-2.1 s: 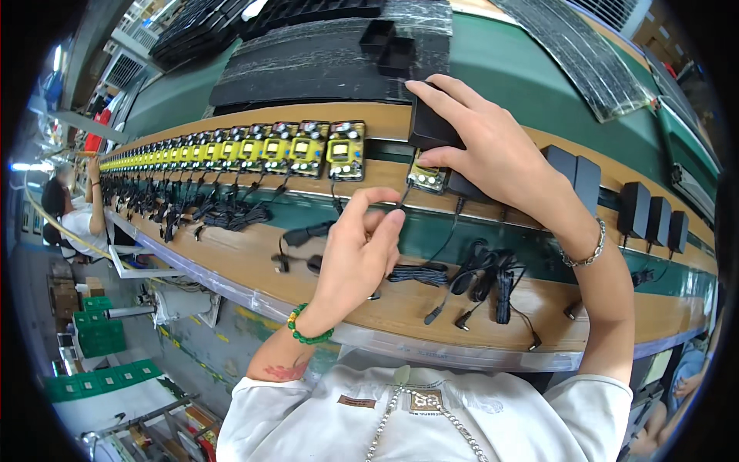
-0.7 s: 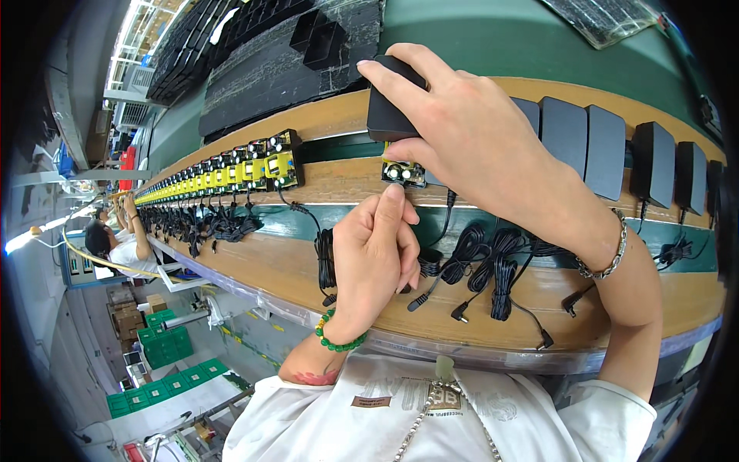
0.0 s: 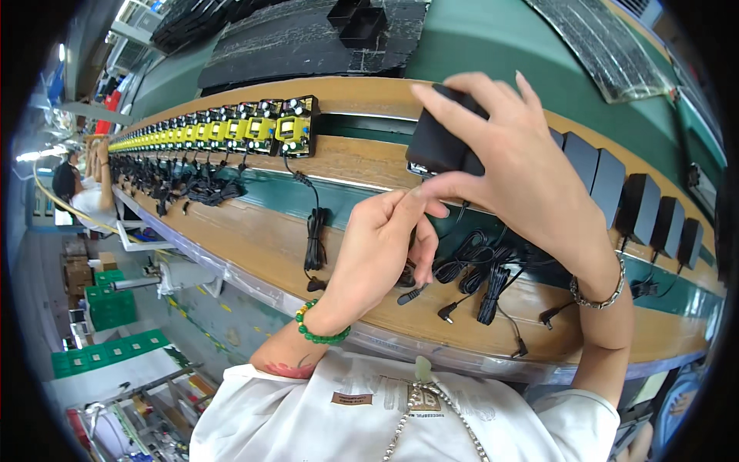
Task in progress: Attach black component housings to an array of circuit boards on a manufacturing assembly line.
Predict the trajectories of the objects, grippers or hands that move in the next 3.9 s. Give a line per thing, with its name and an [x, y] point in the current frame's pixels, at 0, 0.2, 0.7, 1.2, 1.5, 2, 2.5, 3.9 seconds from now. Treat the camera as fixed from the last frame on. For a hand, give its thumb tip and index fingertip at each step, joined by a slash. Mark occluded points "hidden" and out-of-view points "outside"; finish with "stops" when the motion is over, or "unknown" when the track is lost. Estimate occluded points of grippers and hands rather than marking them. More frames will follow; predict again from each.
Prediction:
black plastic housing: [363, 29] [363, 29] [363, 29] [363, 29] [395, 18] [346, 27] [282, 60] [476, 82]
circuit board with cable: [297, 127] [297, 127] [297, 127] [297, 127] [297, 127] [297, 127] [297, 127] [464, 156]
left hand: [422, 187]/[435, 222] [429, 190]/[445, 220] [426, 205]/[418, 210] [381, 36]/[352, 43] [386, 28]/[376, 18] [389, 71]/outside [272, 176]/[257, 150] [422, 195]/[443, 211]
right hand: [454, 177]/[429, 89] [457, 173]/[448, 91] [487, 176]/[485, 119] [471, 149]/[471, 78] [449, 150]/[438, 85] [491, 86]/[458, 18] [351, 96]/[304, 13] [479, 133]/[448, 67]

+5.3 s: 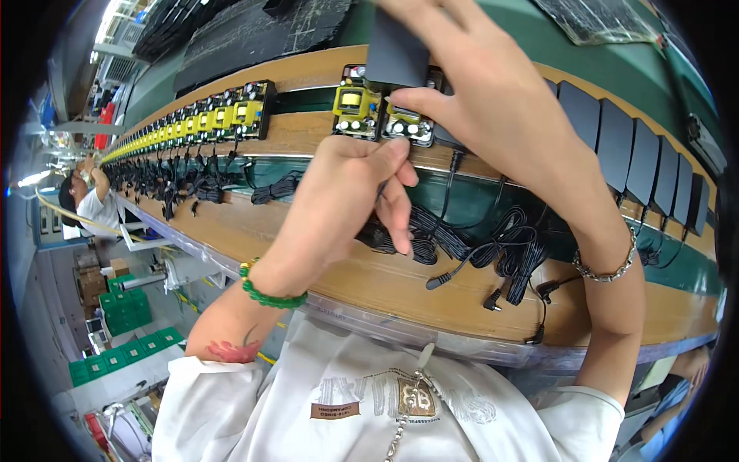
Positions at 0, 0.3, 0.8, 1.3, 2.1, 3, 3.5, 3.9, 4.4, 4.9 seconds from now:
black plastic housing: [398, 49] [403, 100] [401, 100] [388, 99] [408, 97] [408, 97] [408, 97] hidden hidden hidden
black plastic housing: outside outside outside outside outside [124, 38] [319, 55] [335, 48] [353, 44] [350, 47]
circuit board with cable: [357, 104] [357, 104] [357, 104] [357, 104] [357, 104] [357, 104] [412, 123] [397, 125] [380, 132] [378, 134]
left hand: [399, 142]/[411, 183] [402, 153]/[426, 190] [391, 193]/[391, 213] [293, 13]/[278, 13] [365, 19]/[326, 8] [352, 150]/[282, 61] [356, 175]/[359, 161] [337, 155]/[350, 144] [337, 140]/[362, 161] [356, 145]/[370, 181]
right hand: [410, 112]/[397, 55] [447, 140]/[408, 53] [440, 140]/[429, 62] [448, 146]/[460, 103] [447, 144]/[448, 63] [333, 42]/outside [385, 98]/[361, 34] [381, 93]/[356, 33] [377, 97]/[358, 37] [369, 80]/[370, 49]

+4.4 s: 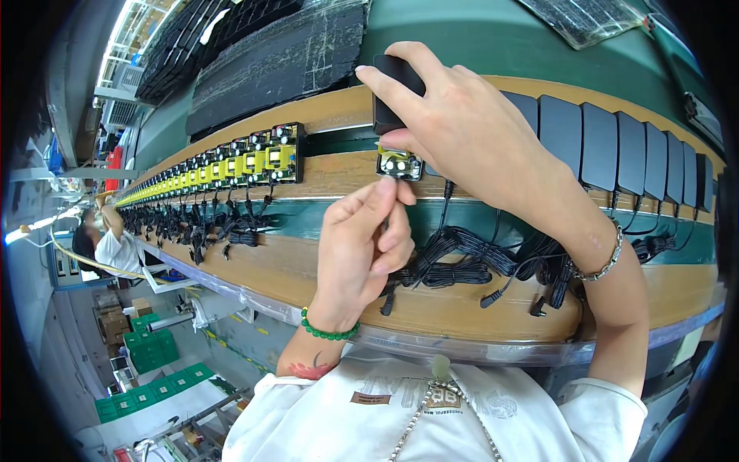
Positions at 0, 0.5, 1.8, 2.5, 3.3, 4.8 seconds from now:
black plastic housing: [396, 92] [397, 97] [418, 132] [423, 129] hidden hidden
left hand: [376, 179]/[402, 197] [394, 181]/[410, 214] [420, 186]/[444, 212] [323, 273]/[319, 256] [257, 266]/[247, 258] [255, 261]/[250, 257]
right hand: [405, 130]/[381, 74] [398, 116]/[397, 86] [455, 161]/[437, 101] [450, 168]/[432, 89] [263, 46]/[266, 21] [200, 76]/[223, 60]

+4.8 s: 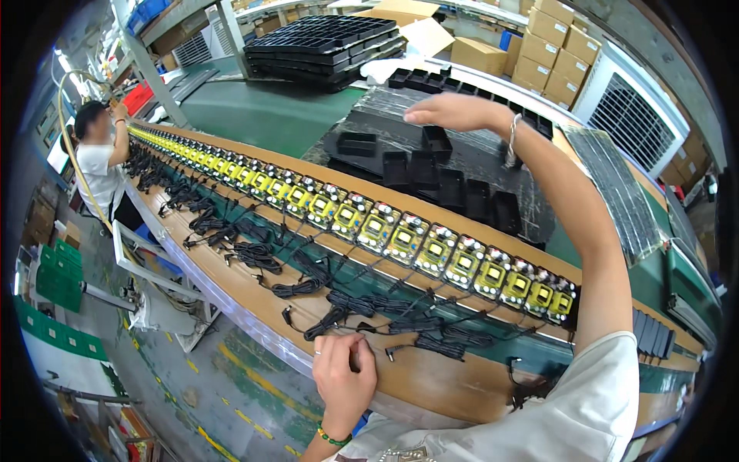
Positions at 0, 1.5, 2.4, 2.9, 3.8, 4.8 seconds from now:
black plastic housing: hidden [583, 262] [602, 284] [601, 282] [601, 282] [607, 293]
circuit board with cable: [562, 303] [562, 303] [594, 322] stops
left hand: [361, 346]/[362, 341] [522, 352]/[524, 331] [569, 356]/[572, 340] [570, 350]/[577, 351] [576, 334]/[575, 352] [580, 332]/[579, 355]
right hand: [407, 119]/[412, 118] [571, 288]/[578, 249] [586, 303]/[598, 279] [586, 302]/[598, 278] [587, 301]/[601, 277] [593, 308]/[606, 280]

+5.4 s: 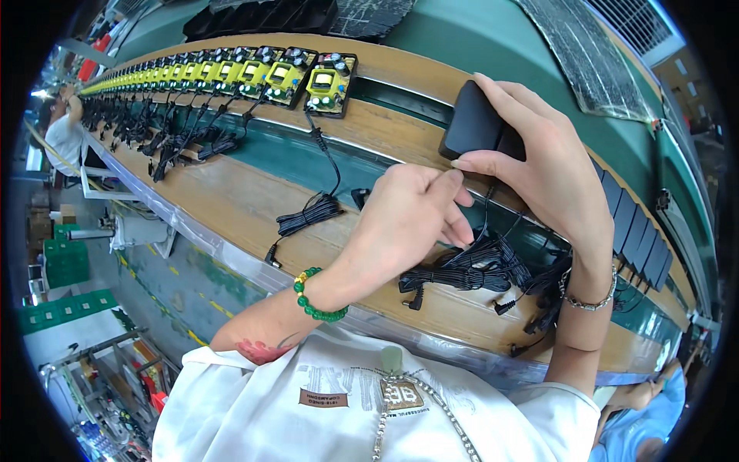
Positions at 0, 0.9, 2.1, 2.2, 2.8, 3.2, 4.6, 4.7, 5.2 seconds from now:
black plastic housing: [471, 121] [482, 125] [467, 150] [467, 150] hidden hidden hidden hidden hidden
black plastic housing: [318, 14] [347, 0] [412, 65] [425, 72] [404, 54] [405, 55] [412, 96] [404, 91] [367, 72]
circuit board with cable: [330, 84] [330, 84] [385, 105] [391, 102] [396, 113] [397, 118] hidden hidden [341, 77]
left hand: [461, 191]/[459, 213] [334, 23]/[314, 12] [346, 146]/[357, 137] [348, 144]/[365, 136] [372, 133]/[386, 164] [386, 136]/[394, 170] [395, 151]/[411, 183] [391, 145]/[406, 178] [358, 132]/[368, 166]
right hand: [476, 166]/[477, 88] [479, 162]/[494, 78] [417, 99]/[402, 40] [426, 104]/[413, 47] [406, 96]/[387, 43] [407, 99]/[398, 42] [433, 144]/[426, 65] [427, 142]/[417, 57] [388, 127]/[381, 38]

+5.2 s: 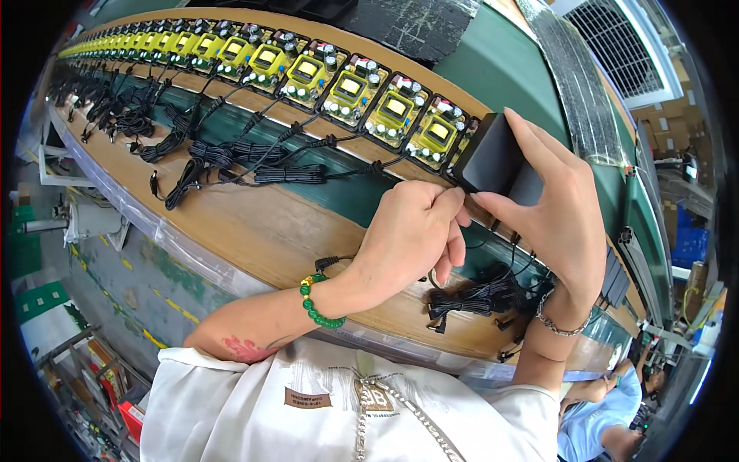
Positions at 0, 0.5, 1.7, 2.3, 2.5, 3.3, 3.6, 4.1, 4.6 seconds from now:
black plastic housing: [490, 155] [497, 164] [526, 194] hidden hidden hidden hidden hidden hidden
black plastic housing: hidden hidden [538, 75] [566, 183] [537, 147] [525, 154] [523, 151] [519, 149] [518, 148]
circuit board with cable: [438, 134] [438, 134] [438, 134] hidden hidden [491, 193] stops
left hand: [460, 199]/[464, 231] [473, 208]/[478, 241] [477, 95]/[497, 92] [486, 220]/[487, 206] [428, 189]/[426, 175] [464, 223]/[470, 210] [468, 215]/[471, 208] [475, 195]/[489, 222] [480, 201]/[477, 233]
right hand: [486, 202]/[498, 118] [502, 207]/[512, 141] [529, 203]/[562, 110] [517, 241]/[614, 134] [493, 189]/[547, 92] [495, 181]/[519, 125] [493, 180]/[518, 122] [492, 179]/[517, 126] [491, 177]/[513, 129]

